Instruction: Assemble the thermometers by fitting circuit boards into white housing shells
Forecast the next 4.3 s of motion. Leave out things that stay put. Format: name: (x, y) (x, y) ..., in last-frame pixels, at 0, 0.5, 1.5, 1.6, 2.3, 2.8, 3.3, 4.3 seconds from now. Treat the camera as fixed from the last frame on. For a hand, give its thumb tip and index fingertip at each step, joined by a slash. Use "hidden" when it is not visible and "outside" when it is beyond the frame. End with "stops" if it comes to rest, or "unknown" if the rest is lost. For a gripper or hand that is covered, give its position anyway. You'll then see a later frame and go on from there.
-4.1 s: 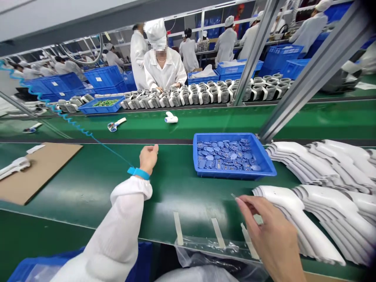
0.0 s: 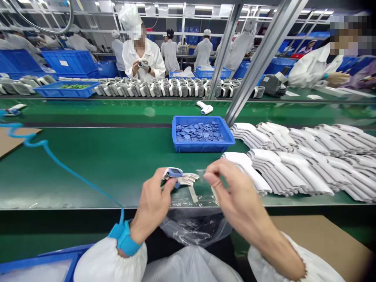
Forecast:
thermometer body with circuit board: (179, 177) (178, 175) (184, 177) (180, 179) (179, 174) (159, 161) (152, 148) (184, 162)
white housing shell: (246, 166) (246, 166) (191, 189) (179, 187) (183, 180) (162, 169) (150, 155) (183, 166)
left hand: (176, 179)/(178, 176) (174, 169)/(175, 171) (188, 185)/(180, 182) (187, 186)/(180, 182) (184, 178)/(182, 173) (155, 165)/(154, 155) (157, 142)/(156, 145) (186, 164)/(186, 166)
right hand: (207, 171)/(207, 181) (241, 168)/(250, 169) (186, 179)/(184, 170) (178, 169)/(180, 171) (177, 145)/(181, 164) (182, 134)/(182, 132) (189, 127)/(185, 126) (188, 159)/(186, 159)

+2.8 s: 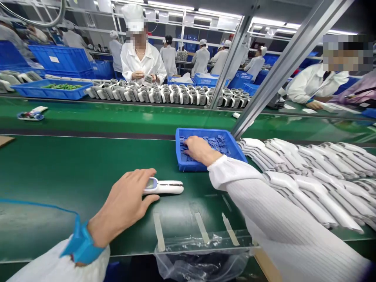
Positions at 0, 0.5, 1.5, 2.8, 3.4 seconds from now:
thermometer body with circuit board: (162, 186) (159, 173) (205, 200) (193, 208) (187, 221)
white housing shell: (163, 190) (151, 176) (193, 192) (194, 204) (184, 217)
left hand: (156, 192)/(156, 177) (163, 168)/(160, 168) (199, 198)/(197, 198) (185, 168)/(180, 187) (177, 167)/(176, 187)
right hand: (187, 149)/(187, 147) (202, 148)/(196, 146) (203, 194)/(198, 190) (188, 207)/(185, 197) (178, 219)/(177, 214)

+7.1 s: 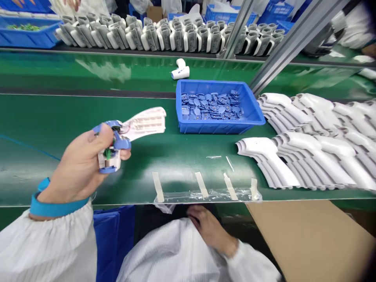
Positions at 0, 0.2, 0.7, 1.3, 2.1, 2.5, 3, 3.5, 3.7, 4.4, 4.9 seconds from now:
thermometer body with circuit board: (126, 135) (161, 148) (180, 167) (202, 167) (201, 156) (202, 147) (200, 154) (182, 163) (181, 164) (160, 151) (151, 129)
white housing shell: (266, 151) (266, 151) (266, 151) (266, 151) (264, 149) (204, 169) (188, 163) (184, 167) (184, 166) (163, 157) (157, 136)
left hand: (116, 121)/(126, 132) (156, 142)/(153, 141) (177, 165)/(170, 156) (201, 167)/(201, 165) (195, 152)/(194, 152) (202, 157)/(199, 150) (201, 168)/(191, 161) (195, 170)/(197, 167) (190, 169)/(191, 160) (158, 164)/(153, 154) (161, 140)/(156, 137)
right hand: (191, 218)/(189, 213) (223, 250)/(215, 257) (210, 262)/(216, 279) (210, 158)/(207, 171) (269, 161)/(277, 161) (223, 170)/(219, 158) (192, 145)/(191, 149) (184, 127)/(196, 154) (186, 123)/(194, 155) (204, 105)/(201, 114) (196, 104)/(196, 103)

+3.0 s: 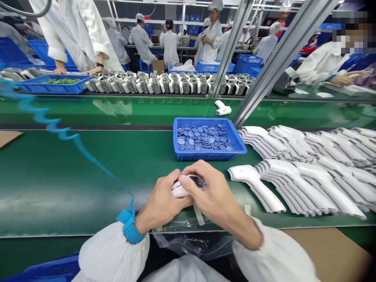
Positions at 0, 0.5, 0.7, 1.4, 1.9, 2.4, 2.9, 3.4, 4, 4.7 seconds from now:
thermometer body with circuit board: (188, 184) (172, 191) (171, 193) (159, 180) (152, 164) (173, 161) (184, 163) (195, 185) (181, 191) (184, 202)
white housing shell: (182, 190) (179, 194) (178, 194) (162, 185) (157, 168) (173, 166) (183, 165) (192, 186) (179, 195) (184, 204)
left hand: (194, 195)/(187, 189) (190, 197)/(191, 194) (186, 196)/(187, 188) (157, 191)/(153, 182) (161, 170)/(157, 167) (176, 170)/(176, 166) (185, 172)/(185, 168) (178, 161)/(174, 180) (163, 157)/(162, 177) (170, 176)/(162, 182)
right hand: (184, 175)/(185, 178) (178, 160)/(188, 183) (179, 159)/(187, 183) (195, 140)/(193, 146) (190, 137)/(190, 137) (184, 158)/(173, 153) (191, 166)/(179, 162) (192, 192)/(190, 189) (171, 198)/(170, 206) (175, 198)/(177, 199)

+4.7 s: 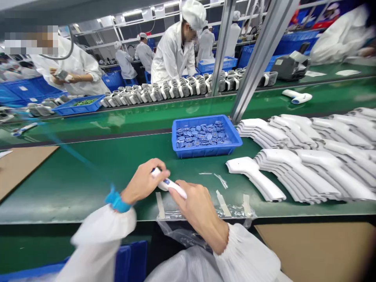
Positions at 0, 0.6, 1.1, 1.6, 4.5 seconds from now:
thermometer body with circuit board: (169, 183) (217, 97) stops
white housing shell: (170, 186) (217, 97) stops
clear film strip: (222, 180) (205, 168) hidden hidden hidden
left hand: (167, 170)/(162, 176) (118, 106)/(120, 114) (150, 144)/(146, 144) (151, 146)/(148, 146) (152, 142)/(148, 144)
right hand: (174, 189)/(176, 191) (207, 170)/(206, 171) (213, 232)/(210, 243) unknown

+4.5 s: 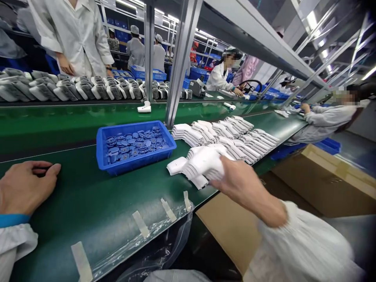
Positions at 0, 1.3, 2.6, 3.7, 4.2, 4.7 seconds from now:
white housing shell: (209, 157) (170, 166) (162, 174) stops
stack of white housing shells: (206, 164) (175, 171) (171, 179) stops
left hand: (60, 164)/(51, 169) (62, 163)/(55, 169) (62, 164)/(55, 169) (41, 164)/(37, 166) unknown
right hand: (219, 183)/(221, 174) (178, 180)/(181, 170) (190, 174)/(193, 168) unknown

